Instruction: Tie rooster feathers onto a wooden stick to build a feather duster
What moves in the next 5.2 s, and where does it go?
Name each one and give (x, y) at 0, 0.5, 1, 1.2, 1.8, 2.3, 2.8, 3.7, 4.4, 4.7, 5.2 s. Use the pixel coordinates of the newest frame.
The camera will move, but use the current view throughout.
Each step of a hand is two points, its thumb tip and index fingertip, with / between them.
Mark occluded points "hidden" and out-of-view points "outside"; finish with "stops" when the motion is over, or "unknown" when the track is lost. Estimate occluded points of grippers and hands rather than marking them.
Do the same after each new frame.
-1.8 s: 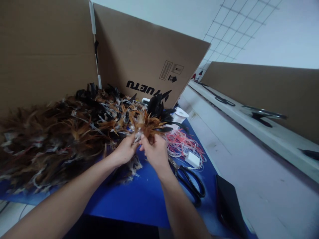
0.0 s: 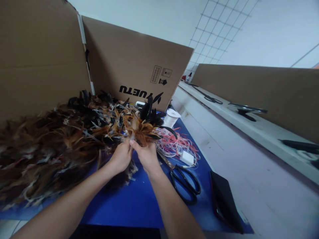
feather duster on wooden stick: (140, 129) (141, 130) (142, 130) (142, 129) (142, 129) (141, 130) (139, 129) (141, 128) (140, 129) (140, 128) (126, 120)
left hand: (133, 143)/(134, 147) (133, 141)/(132, 150) (137, 139)/(137, 152) (136, 140)/(136, 151) (136, 140)/(137, 148) (138, 141)/(134, 148) (137, 140)/(133, 147) (138, 140)/(134, 147) (137, 141)/(136, 148) (137, 139)/(134, 148) (126, 132)/(123, 137)

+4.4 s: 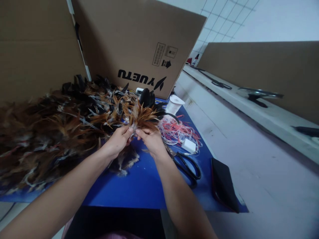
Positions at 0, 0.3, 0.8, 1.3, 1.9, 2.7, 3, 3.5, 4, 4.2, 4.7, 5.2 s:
feather duster on wooden stick: (140, 116) (140, 115) (125, 105) (114, 98) (118, 99) (122, 102) (123, 103) (133, 110) (142, 113) stops
small tuft of brown feathers: hidden hidden (117, 152) (127, 140) (133, 130) (136, 141) (146, 127) (147, 122) (143, 119) stops
left hand: (137, 128)/(136, 135) (137, 127)/(134, 135) (125, 119)/(122, 124) (116, 113)/(113, 118) (118, 115)/(116, 120) (121, 117)/(119, 122) (122, 117)/(119, 122) (129, 124)/(128, 130) (131, 130)/(137, 130) (132, 130)/(138, 129) (134, 131)/(139, 127) (134, 126)/(133, 132)
right hand: (137, 129)/(138, 137) (135, 129)/(134, 136) (114, 159)/(123, 161) (135, 151)/(135, 156) (143, 143)/(139, 130) (140, 145)/(145, 148) (147, 133)/(152, 137) (138, 128)/(137, 132) (134, 126)/(136, 130) (134, 126)/(137, 130) (134, 126)/(137, 131) (134, 126)/(138, 132)

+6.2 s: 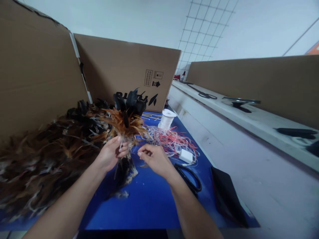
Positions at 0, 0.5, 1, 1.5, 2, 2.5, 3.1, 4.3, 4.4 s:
thin pale string: hidden hidden hidden hidden (179, 147) (186, 141) (203, 139) (201, 139) (196, 139)
left hand: (125, 138)/(121, 144) (125, 141)/(118, 144) (126, 142)/(118, 146) (125, 141)/(116, 145) (127, 142)/(118, 145) (128, 144)/(123, 143) (127, 145)/(120, 144) (128, 142)/(121, 145) (126, 141)/(118, 145)
right hand: (140, 153)/(138, 154) (146, 164)/(144, 159) (139, 164)/(137, 160) (176, 149)/(177, 149) (179, 148)/(178, 151) (187, 142)/(187, 144) (209, 137)/(206, 140) (208, 139)/(211, 134) (200, 138)/(202, 134)

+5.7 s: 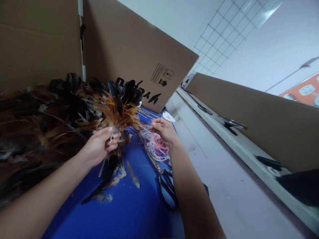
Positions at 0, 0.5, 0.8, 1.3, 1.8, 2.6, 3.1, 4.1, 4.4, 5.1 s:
feather duster on wooden stick: (119, 114) (117, 114) (116, 114) (117, 114) (118, 114) (117, 115) (117, 113) (123, 119) (125, 122) (126, 123)
short white plastic strip: (151, 126) (179, 114) (207, 92) (180, 118) hidden hidden hidden hidden hidden hidden
long white plastic string: hidden hidden hidden hidden (151, 136) (179, 115) (223, 85) (133, 148) (131, 145) (126, 145)
left hand: (117, 131)/(109, 135) (117, 131)/(111, 134) (118, 132)/(111, 134) (118, 132)/(110, 134) (118, 131)/(111, 134) (118, 132)/(111, 133) (118, 132)/(109, 134) (122, 135)/(118, 140) (125, 136)/(120, 142) (126, 138)/(123, 145)
right hand: (152, 123)/(152, 123) (180, 115)/(181, 108) (202, 101)/(209, 83) (189, 126)/(181, 116) (149, 135)/(154, 138) (183, 116)/(183, 116) (231, 91)/(232, 96) (134, 149)/(135, 151) (135, 146)/(134, 148) (129, 145)/(130, 147)

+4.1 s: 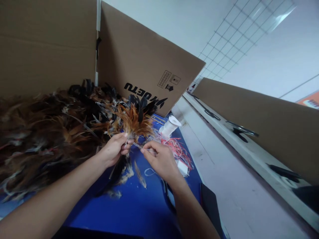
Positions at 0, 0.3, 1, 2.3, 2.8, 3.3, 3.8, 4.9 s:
feather duster on wooden stick: (134, 121) (135, 124) (136, 125) (143, 131) (148, 142) (166, 168) (151, 143) (153, 148)
long white plastic string: (142, 148) (140, 145) (136, 145) (134, 151) (141, 147) (152, 149) (149, 164) (146, 164)
left hand: (132, 136)/(128, 140) (134, 137)/(130, 142) (136, 138)/(133, 145) (137, 142)/(133, 149) (136, 149)/(142, 149) (146, 166)/(152, 168) (143, 148)/(137, 157) (136, 156)/(139, 158)
right hand: (143, 149)/(144, 152) (144, 146)/(143, 149) (138, 145)/(139, 147) (137, 151)/(138, 152) (150, 140)/(153, 144) (156, 142)/(157, 141) (148, 160)/(146, 159) (158, 175)/(156, 180)

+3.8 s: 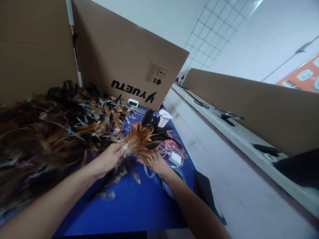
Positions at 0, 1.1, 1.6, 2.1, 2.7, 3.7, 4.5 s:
feather duster on wooden stick: (140, 139) (143, 144) (158, 171) (136, 130) (140, 138) (143, 138) (133, 131)
long white plastic string: (140, 161) (136, 161) (144, 151) (140, 150) (136, 156) (130, 149) (124, 145)
left hand: (131, 146)/(126, 155) (127, 155)/(130, 156) (129, 170)/(140, 168) (131, 143)/(124, 152) (132, 147)/(128, 155) (133, 147)/(127, 157) (125, 143)/(127, 148)
right hand: (139, 156)/(138, 156) (145, 170)/(145, 175) (144, 145)/(145, 145) (139, 150)/(139, 153) (138, 158)/(136, 165) (138, 145)/(137, 142) (130, 145)/(126, 149)

